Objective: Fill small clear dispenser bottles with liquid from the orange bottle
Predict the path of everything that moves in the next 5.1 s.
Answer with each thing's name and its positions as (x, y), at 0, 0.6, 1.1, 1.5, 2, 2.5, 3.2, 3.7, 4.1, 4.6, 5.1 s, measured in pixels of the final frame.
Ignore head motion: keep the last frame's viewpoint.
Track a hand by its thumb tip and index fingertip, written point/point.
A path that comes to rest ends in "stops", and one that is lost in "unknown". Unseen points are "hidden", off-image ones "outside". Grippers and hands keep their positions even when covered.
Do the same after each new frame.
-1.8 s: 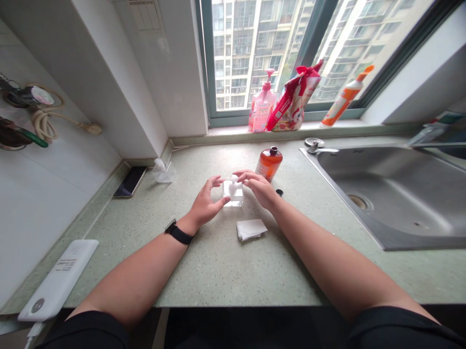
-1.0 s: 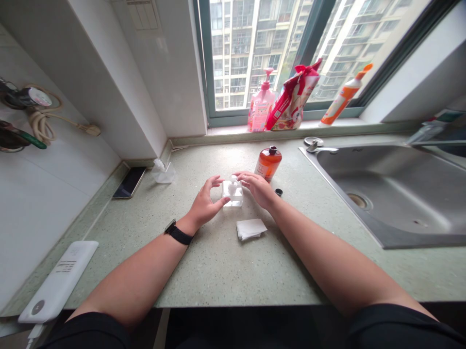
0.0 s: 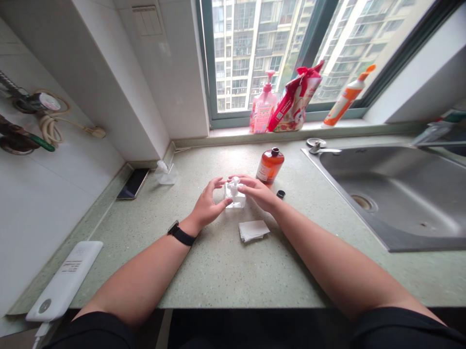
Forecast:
clear square dispenser bottle with pump: (235, 194) (235, 194) (234, 194) (274, 167) (325, 160) (307, 168) (305, 173) stops
orange refill bottle: (271, 166) (271, 166) (271, 166) (271, 166) (271, 166) (271, 166) (271, 166) (265, 170) (229, 188) (228, 187) (249, 175)
left hand: (232, 201)/(224, 179) (232, 200)/(224, 179) (234, 201)/(221, 180) (226, 191)/(221, 178) (228, 192)/(223, 181) (228, 192)/(225, 182) (228, 193)/(225, 183) (231, 198)/(224, 182) (237, 202)/(227, 180) (236, 201)/(226, 180) (206, 179)/(194, 167)
right hand: (237, 188)/(230, 185) (233, 190)/(230, 186) (230, 190)/(232, 187) (271, 160)/(263, 155) (317, 151)/(316, 150) (302, 160)/(301, 159) (292, 132)/(300, 112) (260, 172)/(266, 138) (228, 197)/(223, 158) (229, 198)/(222, 178) (248, 180)/(248, 164)

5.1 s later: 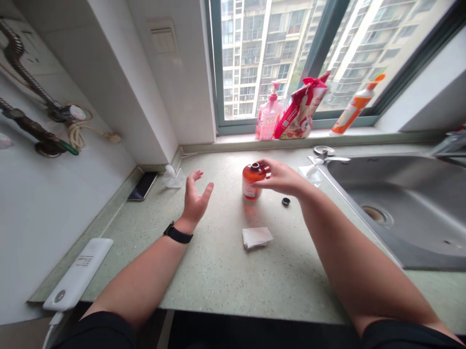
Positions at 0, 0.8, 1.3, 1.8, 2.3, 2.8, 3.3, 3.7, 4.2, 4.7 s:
orange refill bottle: (253, 181) (266, 174) stops
clear square dispenser bottle: (174, 179) (179, 174) (232, 196) (233, 203) (233, 200) (234, 201) (232, 200) (231, 199) (228, 198) (224, 195)
white pump head with tube: (169, 171) (178, 165) (234, 193) (240, 198) (242, 195) (240, 195) (238, 196) (238, 194) (238, 193) (247, 191)
left hand: (210, 184)/(199, 172) (189, 175)/(171, 167) (234, 210)/(228, 189) (237, 216)/(233, 193) (235, 212)/(233, 191) (236, 213)/(231, 186) (235, 212)/(228, 185) (235, 211)/(227, 184) (234, 209)/(226, 184) (228, 203)/(226, 183)
right hand: (252, 186)/(252, 170) (268, 161)/(277, 150) (240, 197)/(239, 189) (234, 201)/(240, 197) (239, 199)/(241, 191) (235, 201)/(237, 189) (233, 204)/(233, 191) (236, 201)/(237, 192) (237, 199)/(238, 192) (241, 194)/(242, 186)

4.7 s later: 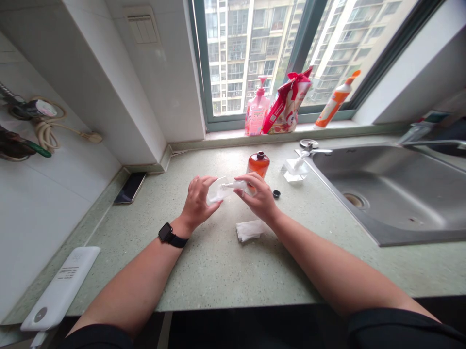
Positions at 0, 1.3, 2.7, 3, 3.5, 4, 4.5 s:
orange refill bottle: (258, 166) (258, 166) (258, 166) (258, 166) (253, 169) (250, 169) (241, 171)
white pump head with tube: (240, 186) (291, 181) (294, 194) stops
right hand: (234, 190)/(234, 182) (285, 183)/(282, 178) (284, 188)/(285, 178) (259, 180)/(270, 162) (249, 174)/(260, 162) (246, 180)/(255, 161) (245, 181)/(246, 163)

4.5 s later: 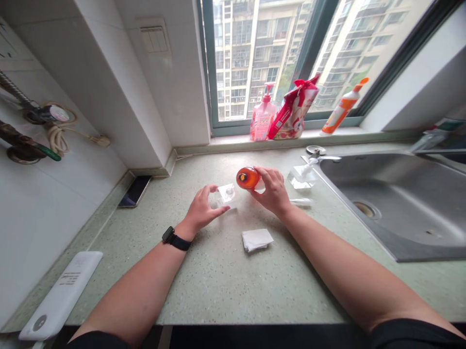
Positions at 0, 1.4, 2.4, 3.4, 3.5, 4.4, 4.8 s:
right hand: (251, 187)/(252, 169) (256, 186)/(247, 171) (258, 185)/(247, 171) stops

